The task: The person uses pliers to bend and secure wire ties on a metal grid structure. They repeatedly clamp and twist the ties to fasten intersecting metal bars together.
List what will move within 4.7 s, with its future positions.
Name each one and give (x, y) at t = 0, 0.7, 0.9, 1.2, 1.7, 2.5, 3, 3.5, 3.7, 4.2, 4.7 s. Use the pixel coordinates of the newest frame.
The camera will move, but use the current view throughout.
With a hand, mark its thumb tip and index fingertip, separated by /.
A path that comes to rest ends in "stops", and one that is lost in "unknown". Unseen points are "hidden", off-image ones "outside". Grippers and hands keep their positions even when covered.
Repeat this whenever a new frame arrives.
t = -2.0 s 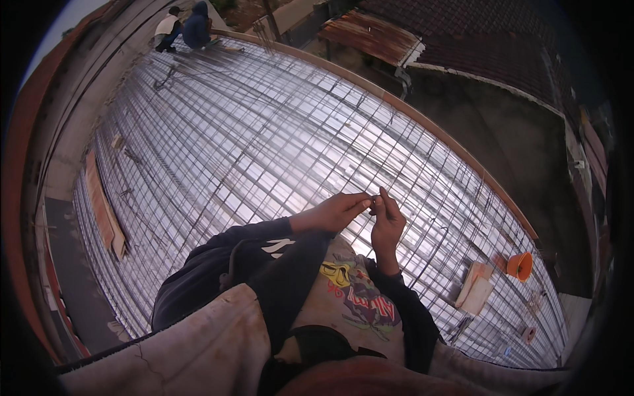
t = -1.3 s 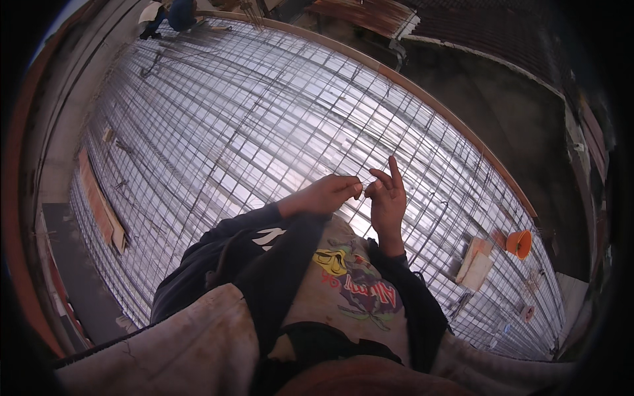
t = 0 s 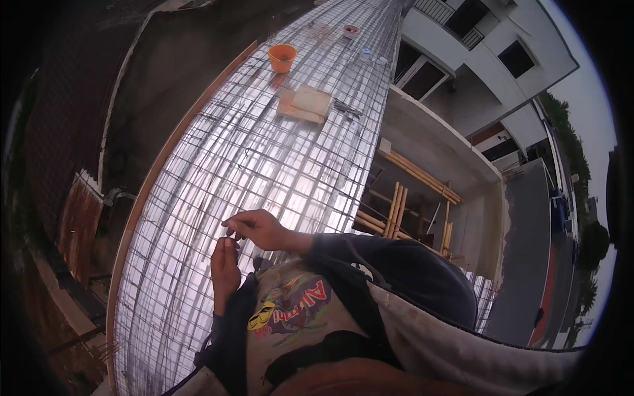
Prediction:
thin metal tie wire: (231, 234) (233, 233) (237, 228) (246, 223) (270, 220) (277, 237) (251, 271) (235, 287) (229, 285) (202, 280) (166, 269)
left hand: (227, 240)/(237, 248) (230, 234)/(233, 251) (235, 232)/(242, 246) (243, 224)/(254, 237) (267, 224)/(278, 231) (275, 238)/(284, 256) (254, 282)/(251, 280) (239, 295)/(240, 296) (233, 294)/(235, 295) (203, 312)/(210, 317) (221, 313)/(231, 309)
right hand: (233, 226)/(227, 226) (235, 229)/(233, 226) (241, 225)/(237, 222) (253, 225)/(245, 218) (279, 220)/(266, 204) (281, 236)/(270, 230) (254, 267)/(254, 266) (242, 272)/(238, 280) (233, 265)/(221, 274) (207, 238)/(200, 246) (146, 212)/(134, 221)

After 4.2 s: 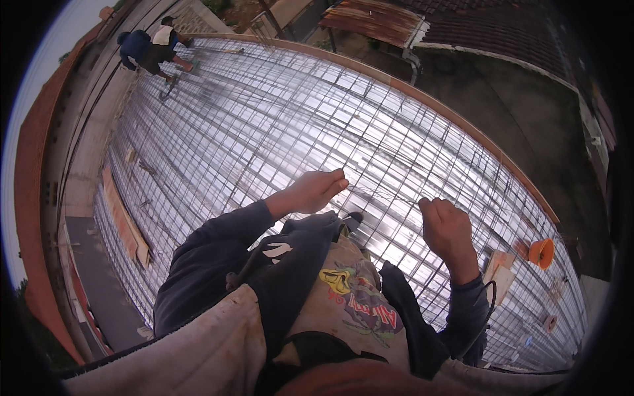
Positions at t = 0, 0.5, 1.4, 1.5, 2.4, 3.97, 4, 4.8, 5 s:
thin metal tie wire: (384, 193) (410, 164) (364, 141) (371, 115) (368, 171) (372, 171) (368, 171) (398, 164) (374, 173)
left hand: (345, 183)/(336, 186) (345, 206)/(344, 213) (236, 63)/(241, 62) (236, 57)/(242, 54) (190, 74)/(192, 62) (246, 85)/(240, 82) (252, 88)/(247, 83) (344, 157)/(336, 155) (319, 144)/(309, 137)
right hand: (429, 211)/(424, 203) (482, 167)/(478, 151) (483, 236)/(481, 231) (502, 207)/(503, 206) (496, 282)/(488, 276) (474, 271)/(468, 267) (468, 264)/(463, 261) (455, 186)/(452, 182) (431, 217)/(434, 222)

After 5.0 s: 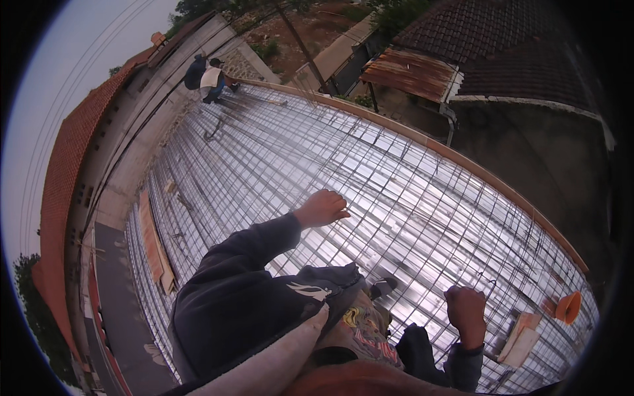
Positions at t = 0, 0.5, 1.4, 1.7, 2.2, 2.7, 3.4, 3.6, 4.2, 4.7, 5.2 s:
thin metal tie wire: (398, 249) (375, 260) (396, 345) (394, 350) (415, 366) outside outside outside (414, 354) stops
left hand: (348, 217)/(339, 210) (327, 198)/(316, 192) (480, 289)/(496, 338) (499, 340)/(502, 382) outside (426, 383)/(426, 386) outside (406, 372)/(404, 368) (419, 352)/(422, 347) (420, 353)/(421, 352) (419, 356)/(419, 357)
right hand: (451, 294)/(453, 299) (425, 319)/(419, 320) (397, 347)/(392, 350) (395, 353)/(388, 355) (410, 369)/(407, 367) outside outside outside (407, 355)/(410, 353) (414, 353)/(414, 351) (415, 359)/(413, 358)

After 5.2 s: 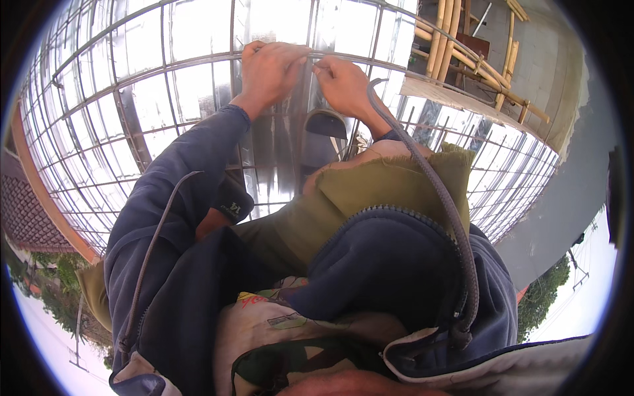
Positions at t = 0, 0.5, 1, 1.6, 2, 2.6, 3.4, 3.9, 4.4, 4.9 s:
thin metal tie wire: (313, 59) (306, 48) (318, 57) (283, 67) (288, 64) (333, 54) (367, 80) (378, 72) (344, 60) (323, 54)
dark-handled pincer pliers: (354, 147) (354, 147) (354, 147) hidden hidden hidden hidden (383, 127) (393, 27) (343, 35)
left hand: (302, 57)/(307, 52) (308, 62)/(297, 38) (307, 57)/(303, 53) (274, 61)/(287, 51) (282, 66)/(292, 48) (310, 54)/(308, 42) (363, 84)/(359, 77) (378, 75)/(371, 75) (377, 80)/(370, 75) (393, 68)/(386, 67)
right hand: (318, 68)/(319, 68) (307, 38)/(313, 40) (335, 75)/(335, 70) (285, 83)/(283, 79) (293, 80)/(290, 73) (363, 58)/(362, 50) (343, 182)/(349, 177) (392, 154)/(393, 147) (406, 79)/(390, 51) (353, 33)/(364, 25)

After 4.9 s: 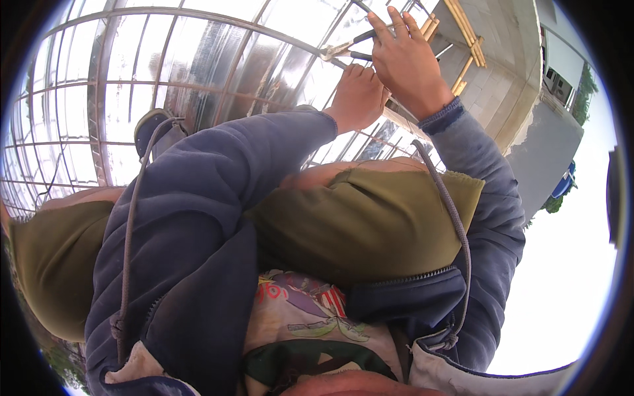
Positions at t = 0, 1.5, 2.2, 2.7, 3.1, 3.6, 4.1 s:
thin metal tie wire: (328, 56) hidden hidden hidden hidden hidden (288, 158)
dark-handled pincer pliers: (355, 48) (373, 79) (359, 59) (377, 49) (366, 65) (385, 91) (346, 97)
left hand: (387, 89)/(379, 86) (360, 83)/(375, 67) (377, 84)/(394, 72) (388, 68)/(390, 53) (386, 84)/(384, 76) (385, 93)/(390, 86) (364, 94)/(352, 93)
right hand: (378, 52)/(386, 49) (371, 113)/(393, 81) (388, 93)/(397, 95) (404, 55)/(401, 45) (404, 85)/(402, 82) (392, 107)/(397, 102) (329, 125)/(337, 114)

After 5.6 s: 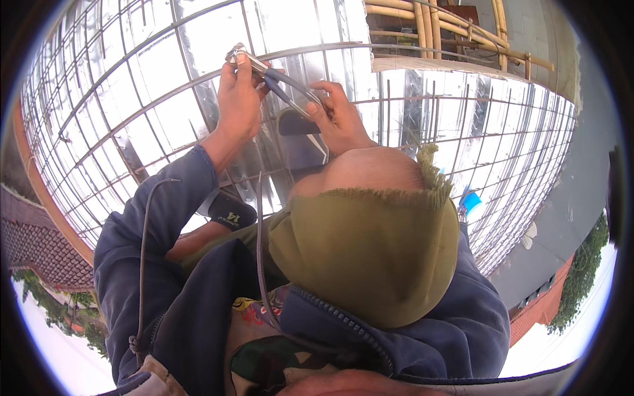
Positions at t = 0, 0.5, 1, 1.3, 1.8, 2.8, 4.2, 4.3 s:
thin metal tie wire: (322, 148) (305, 153) (230, 118) (217, 129) (208, 72) (215, 89) (190, 86) (190, 88)
dark-handled pincer pliers: (274, 78) (247, 75) (221, 109) (218, 107) (215, 44) (259, 22) stops
left hand: (240, 57)/(254, 59) (213, 56)/(222, 60) (187, 131)/(202, 131) (201, 134)/(216, 136) (184, 80)/(198, 84) (199, 132)/(195, 134) (194, 88)/(180, 74) (195, 87)/(180, 73)
right hand: (314, 101)/(311, 89) (287, 115)/(277, 124) (232, 119)/(233, 99) (221, 118)/(226, 106) (215, 53)/(231, 51) (222, 99)/(217, 97) (198, 91)/(198, 86) (197, 86)/(197, 82)

